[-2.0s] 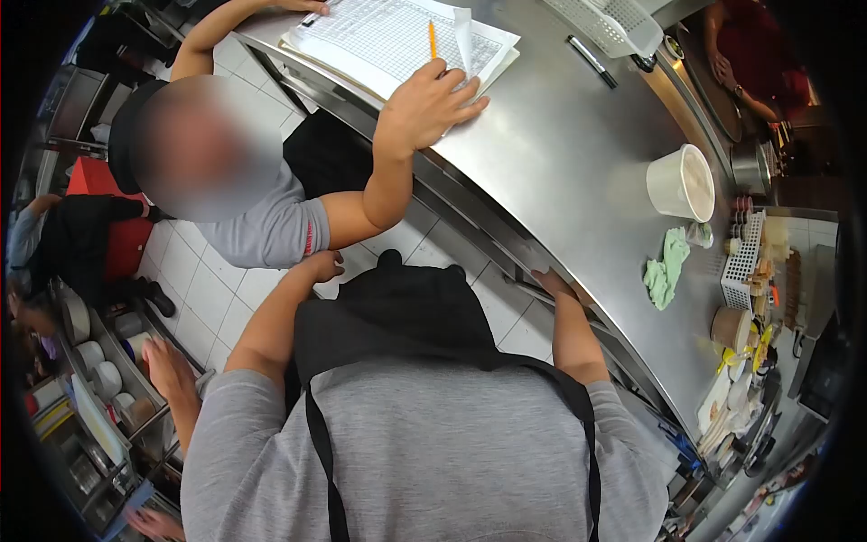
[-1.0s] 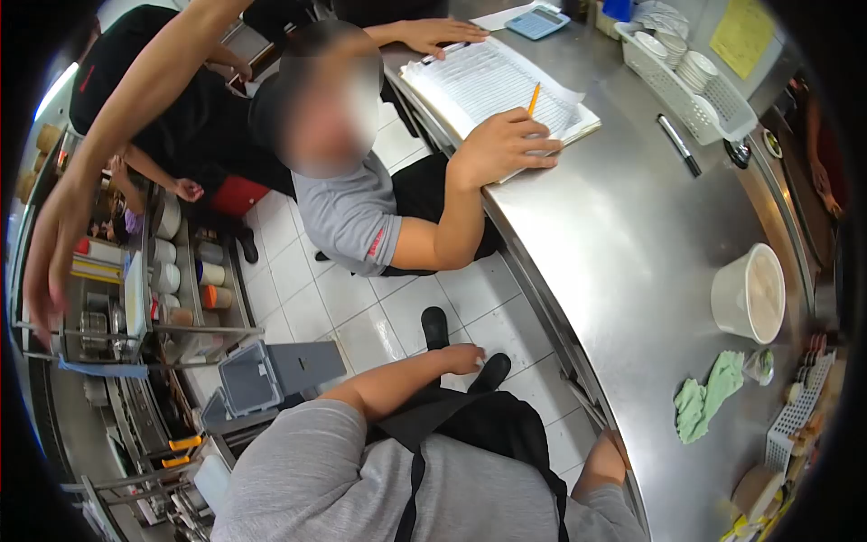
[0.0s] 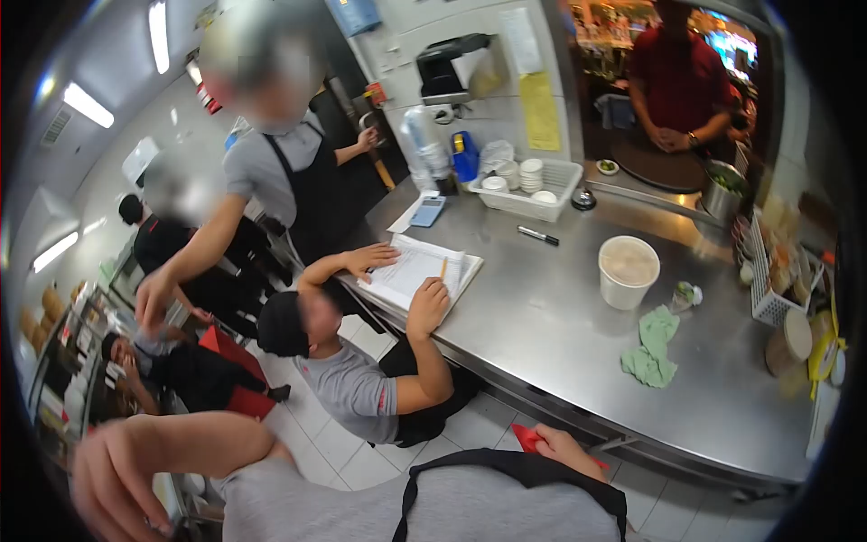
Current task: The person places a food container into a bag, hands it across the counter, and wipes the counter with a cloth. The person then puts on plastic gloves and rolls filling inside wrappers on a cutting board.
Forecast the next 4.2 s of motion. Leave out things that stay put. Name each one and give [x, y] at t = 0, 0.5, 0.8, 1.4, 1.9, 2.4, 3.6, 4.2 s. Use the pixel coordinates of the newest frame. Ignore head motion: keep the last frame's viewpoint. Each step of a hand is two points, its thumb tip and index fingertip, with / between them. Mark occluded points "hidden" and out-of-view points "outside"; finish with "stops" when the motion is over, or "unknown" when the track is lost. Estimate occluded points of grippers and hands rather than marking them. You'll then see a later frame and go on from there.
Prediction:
red carrier bag: [531, 439] [513, 428] [532, 411] [570, 299] [587, 313] [518, 271] [593, 312] [580, 330]
right hand: [539, 442]/[536, 441] [526, 432]/[521, 429] [551, 397]/[542, 392] [610, 249]/[604, 239] [626, 273]/[627, 266] [521, 182]/[506, 84] [625, 280]/[626, 281] [586, 327]/[584, 319]

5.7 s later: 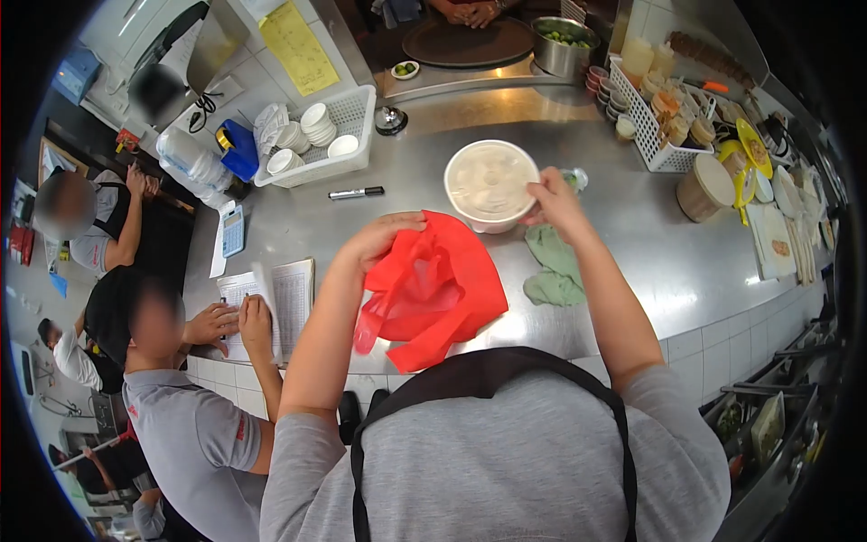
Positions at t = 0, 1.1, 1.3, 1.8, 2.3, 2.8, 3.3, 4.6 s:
red carrier bag: [433, 289] [426, 319] [457, 286] [444, 273] [436, 276] [449, 264] [448, 263] hidden
white lidded food container: [490, 184] [426, 258] [435, 262] [451, 258] [426, 260] stops
left hand: [421, 225]/[427, 220] [388, 265]/[400, 253] [406, 275]/[396, 250] [386, 263]/[371, 229] [335, 355]/[340, 349] [327, 336]/[334, 327] [306, 345]/[313, 336] [310, 340]/[299, 336]
right hand: [529, 180]/[534, 183] [483, 259]/[487, 249] [497, 234]/[496, 228] [474, 239]/[474, 205] [460, 244]/[455, 199] [480, 270]/[467, 244] [474, 267]/[467, 242] unknown

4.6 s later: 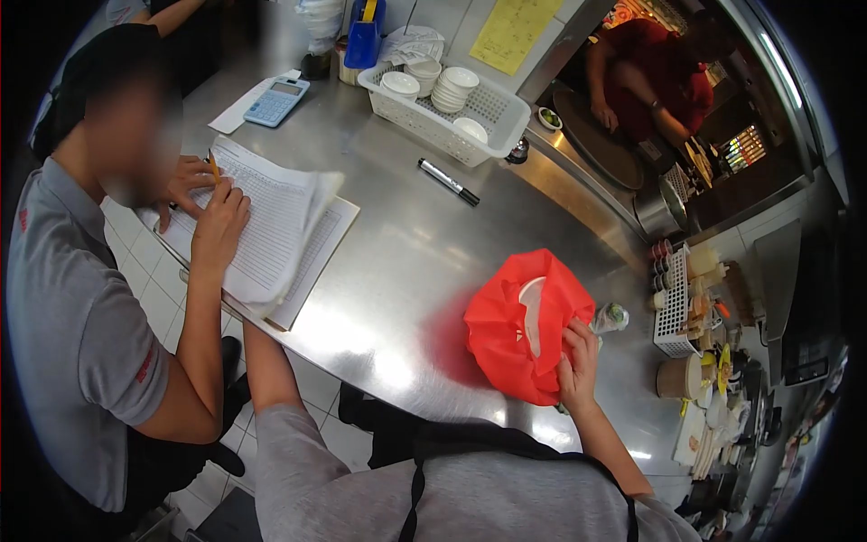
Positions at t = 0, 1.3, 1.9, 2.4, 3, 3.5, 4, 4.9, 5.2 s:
red carrier bag: hidden [530, 325] [623, 363] [550, 351] [616, 365] [603, 363] [578, 319] [549, 248] [545, 284]
small clear condiment bag with green citrus: [611, 318] [611, 318] [611, 318] [611, 318] [619, 323] [506, 283] hidden hidden hidden
clear plastic utensil packet: hidden hidden [535, 442] [618, 353] [585, 368] hidden hidden hidden hidden
left hand: [262, 280]/[250, 266] [293, 294]/[295, 294] [513, 472]/[499, 451] [506, 317]/[499, 268] [564, 354]/[604, 280] [557, 353]/[602, 275] [521, 281]/[563, 217] [488, 219]/[514, 160] [488, 222]/[512, 149]

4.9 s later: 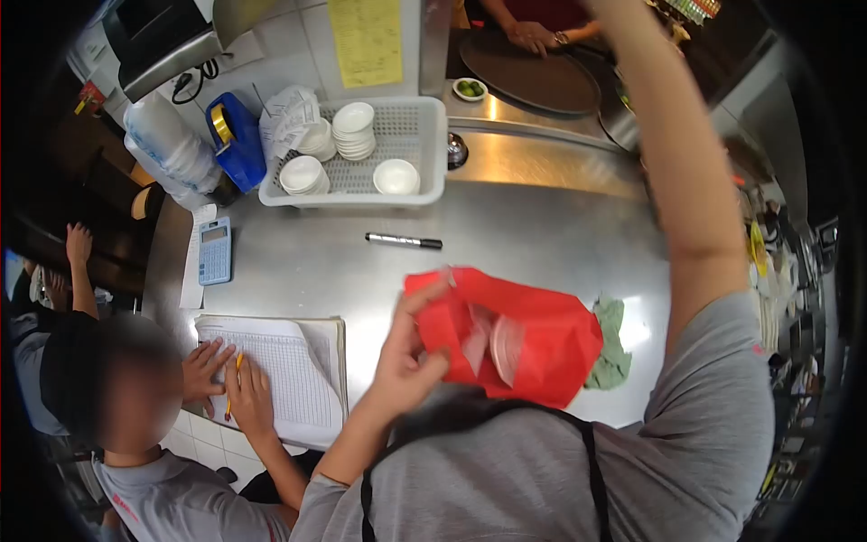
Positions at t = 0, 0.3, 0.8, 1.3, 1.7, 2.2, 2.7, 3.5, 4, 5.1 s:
red carrier bag: [515, 339] [524, 370] [514, 368] [567, 373] [597, 203] [572, 49] [566, 49] [566, 49] [566, 49] hidden
green cloth: [608, 344] [608, 344] [608, 344] [608, 344] [608, 344] [608, 344] [608, 344] [566, 434] [658, 376] hidden
white order slip: hidden [469, 356] [492, 376] hidden hidden hidden hidden hidden hidden hidden
left hand: [441, 356]/[436, 282] [438, 376]/[423, 298] [445, 360]/[443, 280] [558, 340]/[567, 337] [470, 310]/[469, 301] [477, 323]/[479, 318] [478, 322]/[479, 318] [491, 339]/[493, 329] [642, 387]/[655, 362] [695, 366]/[707, 352]
right hand: outside [480, 345]/[476, 339] [592, 397]/[575, 370] [599, 329]/[594, 322] [642, 88]/[647, 88] outside [602, 96]/[609, 66] [565, 415]/[562, 400] [667, 459]/[670, 455] [648, 516]/[644, 518]

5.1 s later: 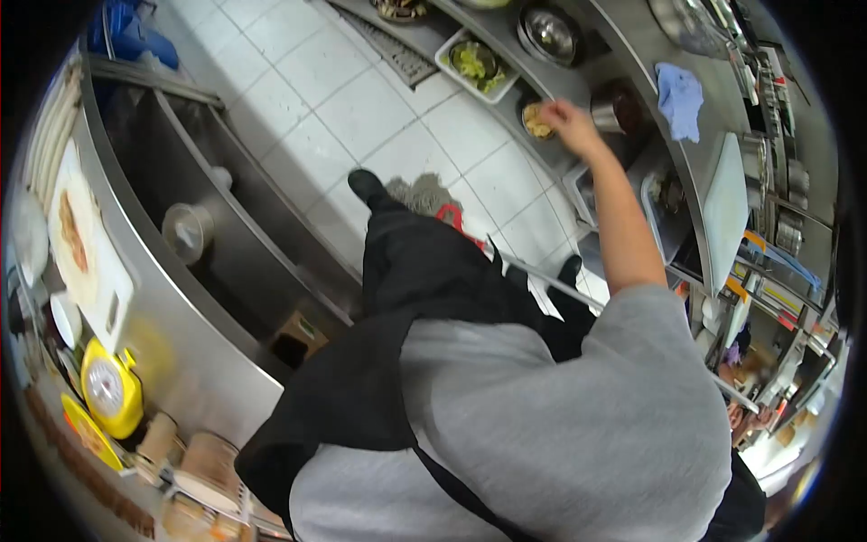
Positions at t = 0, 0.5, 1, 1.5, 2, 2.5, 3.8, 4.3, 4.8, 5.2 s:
green cloth: hidden hidden [276, 457] [272, 457] [228, 445] [205, 443] stops
left hand: [283, 419]/[248, 418] [287, 423]/[255, 424] [280, 442]/[259, 444] [259, 442]/[256, 460] [205, 422]/[223, 452] [85, 230]/[67, 247] unknown
right hand: [536, 120]/[538, 116] [576, 234]/[583, 234] [369, 53]/[370, 47] [214, 90]/[216, 93] [45, 202]/[61, 198] unknown

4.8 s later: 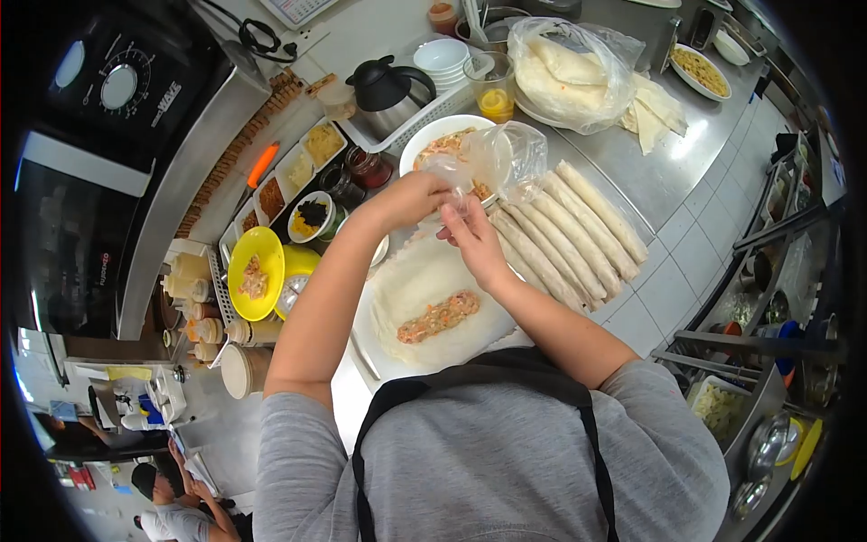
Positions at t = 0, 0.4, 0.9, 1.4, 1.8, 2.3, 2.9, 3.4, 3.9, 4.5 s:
clear plastic glove: [450, 176] [419, 169] [374, 201] [351, 240] [343, 255] [355, 254] [396, 251] [353, 329] [396, 351] [418, 339]
clear plastic glove: [512, 154] [512, 154] [512, 154] [500, 140] [492, 162] [482, 157] [448, 155] [451, 248] [489, 300] [492, 308]
left hand: [442, 206]/[441, 203] [432, 154]/[439, 157] [344, 133]/[396, 125] [342, 159]/[351, 144] [366, 192]/[334, 159] [368, 200]/[349, 176] [425, 214]/[428, 207] [391, 319]/[377, 295] [424, 339]/[412, 309] [445, 331]/[442, 318]
right hand: [444, 210]/[447, 213] [412, 216]/[423, 219] [356, 285]/[371, 280] [512, 161]/[512, 162] [494, 162]/[490, 157] [447, 166]/[461, 149] [404, 164]/[430, 96] [401, 271]/[391, 234] [457, 322]/[439, 306] [461, 319]/[453, 311]

